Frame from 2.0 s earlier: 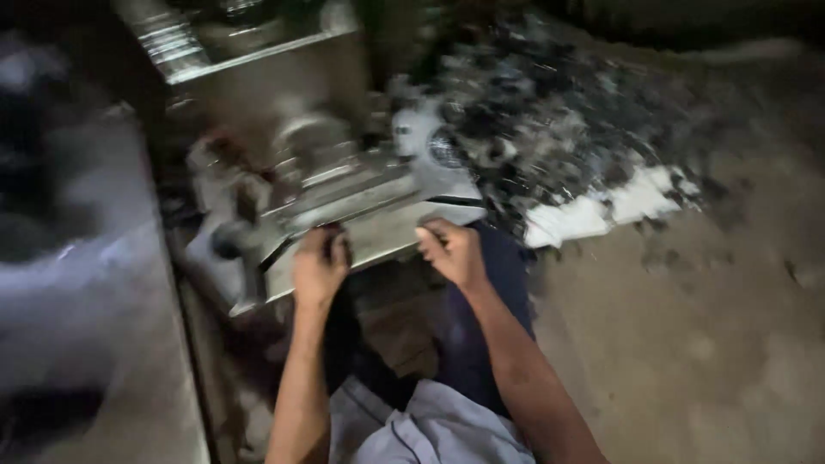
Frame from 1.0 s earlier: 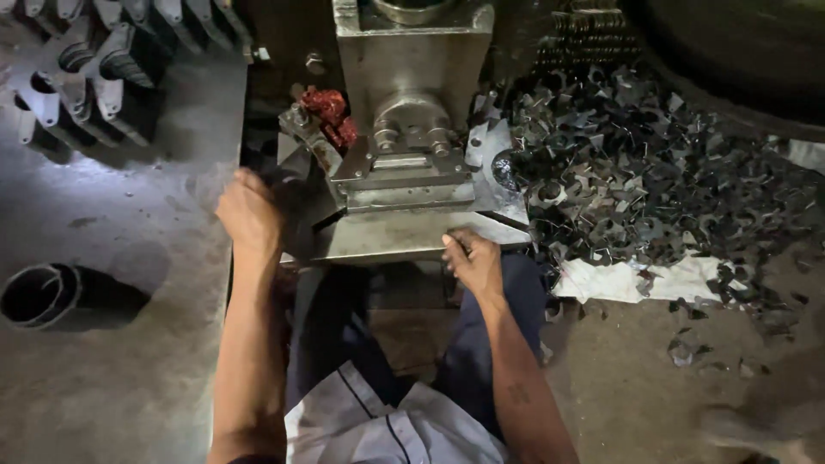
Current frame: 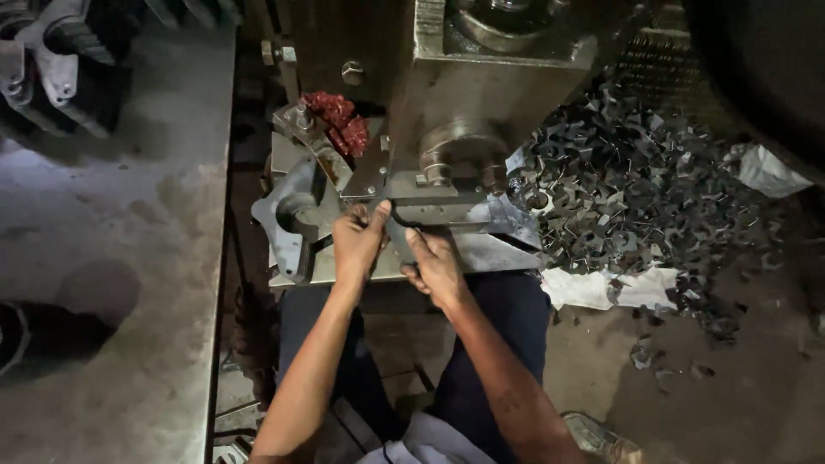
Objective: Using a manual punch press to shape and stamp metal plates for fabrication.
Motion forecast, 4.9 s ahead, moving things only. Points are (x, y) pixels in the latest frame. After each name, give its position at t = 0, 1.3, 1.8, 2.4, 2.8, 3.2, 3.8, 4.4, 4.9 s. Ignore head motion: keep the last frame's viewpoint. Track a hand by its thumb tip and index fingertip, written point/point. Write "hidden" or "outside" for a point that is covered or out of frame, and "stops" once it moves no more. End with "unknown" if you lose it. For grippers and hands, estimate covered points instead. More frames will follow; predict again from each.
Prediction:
gray notched metal plate: (389, 219) (365, 217) (364, 199) (379, 216) (390, 232) (414, 224) (402, 230) (403, 222) (447, 242)
gray notched metal plate: (276, 217) (276, 217) (276, 217) (276, 217) (276, 217) (276, 217) (276, 217) (276, 217) (253, 249)
left hand: (386, 205)/(376, 228) (366, 252)/(361, 254) (348, 231)/(341, 233) (368, 237)/(352, 213) (372, 225)/(370, 227) (392, 246)/(393, 245) (387, 258)/(387, 255) (321, 253)/(310, 239) (239, 225)/(209, 242)
right hand: (409, 231)/(401, 245) (385, 239)/(377, 262) (388, 221)/(375, 246) (418, 219)/(394, 234) (454, 234)/(429, 232) (420, 244)/(410, 236) (415, 247)/(408, 240) (408, 234)/(428, 203) (472, 231)/(468, 229)

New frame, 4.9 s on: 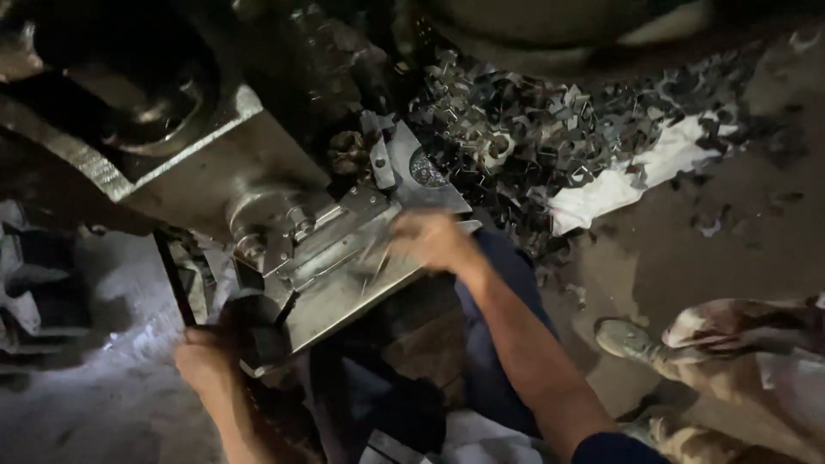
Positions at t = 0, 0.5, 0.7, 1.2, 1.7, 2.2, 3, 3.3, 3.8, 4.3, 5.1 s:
gray notched metal plate: (237, 330) (302, 286) (301, 267) (287, 237) (297, 235) (331, 236) (327, 234) (331, 229) (328, 234) (360, 233) hidden
gray notched metal plate: hidden (224, 290) (224, 290) (224, 290) (224, 290) (224, 290) (224, 290) (224, 290) (224, 290) (238, 305) (318, 250)
left hand: (221, 314)/(203, 340) (297, 285)/(290, 298) (315, 264)/(315, 276) (317, 263)/(311, 263) (320, 265)/(309, 257) (332, 256)/(310, 231) (347, 264)/(346, 257) (351, 261)/(349, 259) (252, 301)/(225, 292) (217, 301)/(211, 317) (320, 258)/(323, 268)
right hand: (399, 224)/(399, 223) (357, 288)/(363, 309) (346, 276)/(344, 288) (337, 243)/(344, 262) (336, 240)/(341, 260) (382, 213)/(373, 237) (355, 243)/(341, 243) (355, 241)/(341, 241) (343, 244)/(351, 201) (392, 207)/(391, 202) (343, 253)/(343, 272)

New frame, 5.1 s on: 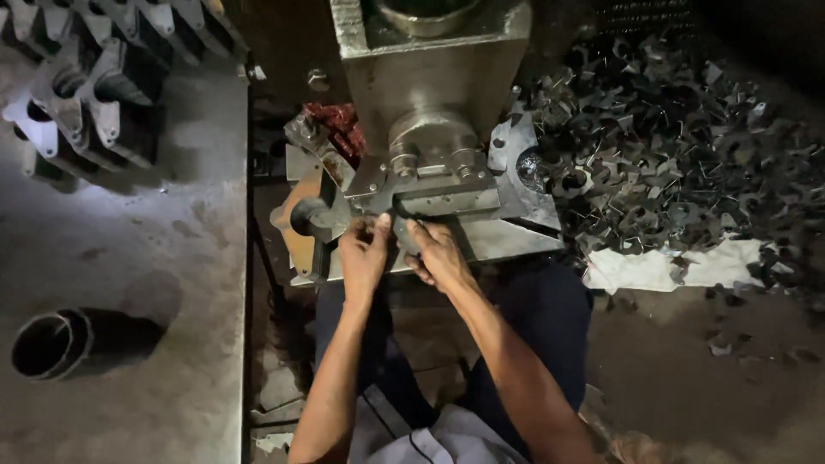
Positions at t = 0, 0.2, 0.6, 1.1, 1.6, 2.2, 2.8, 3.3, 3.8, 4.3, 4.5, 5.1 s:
gray notched metal plate: (385, 210) (383, 199) (383, 201) (419, 202) (401, 213) (413, 202) (418, 207) (420, 208) (429, 216) hidden hidden hidden
rusty notched metal plate: (287, 219) (287, 219) (287, 219) (287, 219) (287, 219) (287, 219) (287, 219) (287, 219) (284, 218) (288, 213) (364, 229) (384, 194)
left hand: (385, 219)/(382, 229) (384, 222)/(383, 226) (386, 228)/(381, 224) (403, 224)/(396, 191) (400, 215)/(403, 205) (413, 235)/(411, 226) (417, 240)/(418, 235) (382, 235)/(383, 226) (284, 216)/(267, 230) (295, 206)/(274, 205) (353, 215)/(345, 225) (370, 215)/(368, 219)
right hand: (411, 223)/(402, 240) (413, 214)/(406, 234) (411, 212)/(407, 232) (456, 198)/(434, 215) (440, 240)/(431, 242) (411, 223)/(413, 197) (428, 223)/(426, 215) (424, 221)/(449, 183) (474, 189)/(477, 193) (420, 230)/(406, 243) (395, 250)/(382, 264) (405, 214)/(398, 228)

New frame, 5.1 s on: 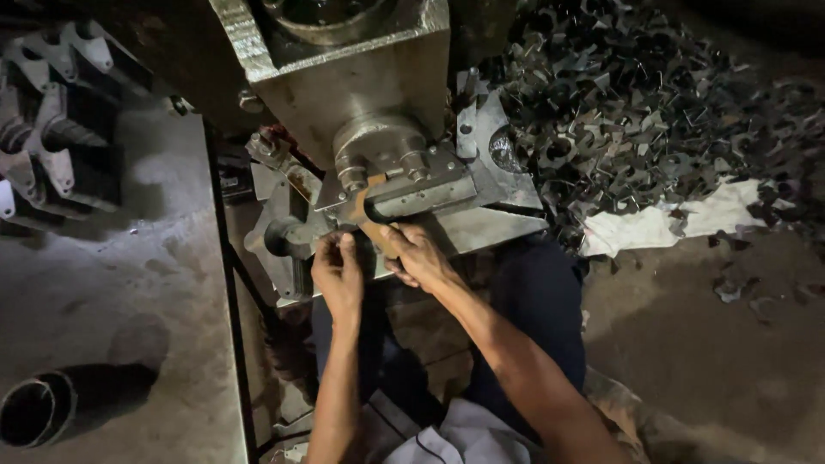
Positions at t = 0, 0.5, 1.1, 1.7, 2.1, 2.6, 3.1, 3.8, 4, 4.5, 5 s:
rusty notched metal plate: (360, 213) (365, 212) (379, 220) (409, 220) (410, 216) (397, 214) (401, 212) hidden hidden hidden hidden
gray notched metal plate: (263, 241) (263, 241) (263, 241) (263, 241) (263, 241) (263, 241) (266, 263) (353, 234) stops
left hand: (350, 234)/(350, 238) (362, 242)/(355, 236) (354, 233)/(348, 207) (387, 253)/(387, 243) (396, 252)/(396, 246) (354, 252)/(351, 246) (243, 256)/(240, 267) (348, 227)/(346, 247) (344, 212)/(345, 231) (342, 236)/(339, 249) (356, 257)/(347, 250)
right hand: (385, 229)/(381, 243) (388, 228)/(383, 244) (424, 211)/(409, 217) (397, 247)/(386, 247) (405, 234)/(395, 230) (409, 229)/(392, 225) (415, 208)/(416, 189) (406, 231)/(396, 250) (380, 234)/(375, 255) (380, 230)/(376, 249) (390, 219)/(383, 237)

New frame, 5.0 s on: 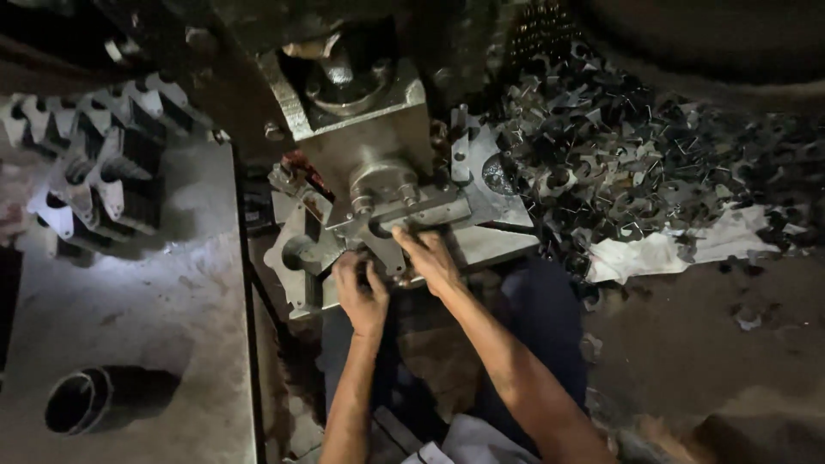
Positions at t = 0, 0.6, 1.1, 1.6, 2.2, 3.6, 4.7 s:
gray notched metal plate: (365, 233) (371, 258) (398, 233) (399, 235) (390, 233) hidden hidden
gray notched metal plate: (280, 256) (280, 256) (280, 256) (280, 256) (297, 255) (363, 228) (388, 229)
left hand: (370, 260)/(362, 253) (349, 257)/(348, 253) (394, 264)/(393, 253) (401, 269)/(400, 258) (319, 279)/(280, 253) (354, 239)/(359, 251) (373, 243)/(366, 226)
right hand: (401, 227)/(395, 244) (419, 237)/(403, 222) (406, 249)/(399, 241) (416, 248)/(402, 242) (409, 240)/(416, 211) (390, 238)/(388, 255) (425, 229)/(412, 231)

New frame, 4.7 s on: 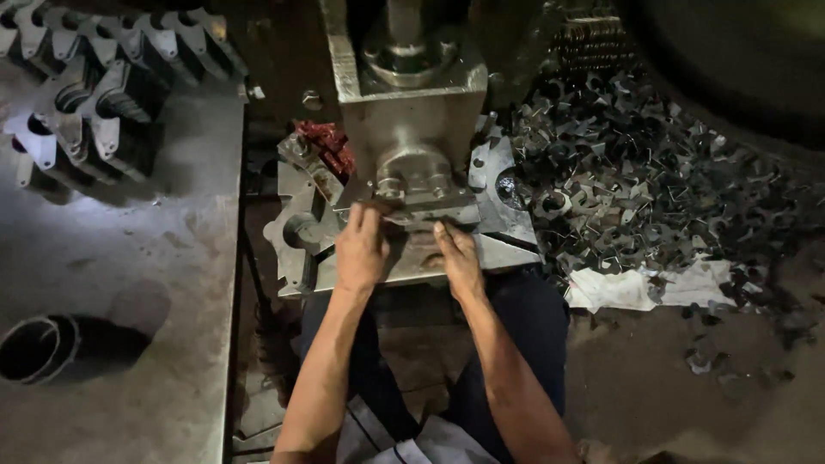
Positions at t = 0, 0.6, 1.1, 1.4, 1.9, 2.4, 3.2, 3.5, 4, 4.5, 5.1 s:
gray notched metal plate: (406, 219) (405, 220) (411, 216) (411, 217) (411, 228) (456, 236) hidden hidden hidden hidden hidden
gray notched metal plate: (281, 233) (281, 233) (281, 233) (281, 233) (281, 233) (299, 250) (343, 247) (379, 237) (374, 225) (378, 225) (386, 225)
left hand: (382, 233)/(378, 213) (401, 251)/(401, 243) (403, 251)/(404, 242) (403, 250)/(402, 243) (310, 247)/(275, 239) (290, 238)/(270, 248) (341, 266)/(337, 279) (375, 240)/(367, 256) (375, 244)/(373, 245) (382, 251)/(380, 248) (370, 243)/(372, 224)
right hand: (438, 225)/(423, 225) (411, 236)/(406, 233) (416, 232)/(410, 228) (413, 231)/(410, 227) (418, 233)/(439, 201) (486, 220)/(489, 220) (380, 282)/(374, 303) (397, 260)/(393, 272) (396, 241)/(397, 256) (398, 238)/(394, 252) (432, 231)/(414, 231)

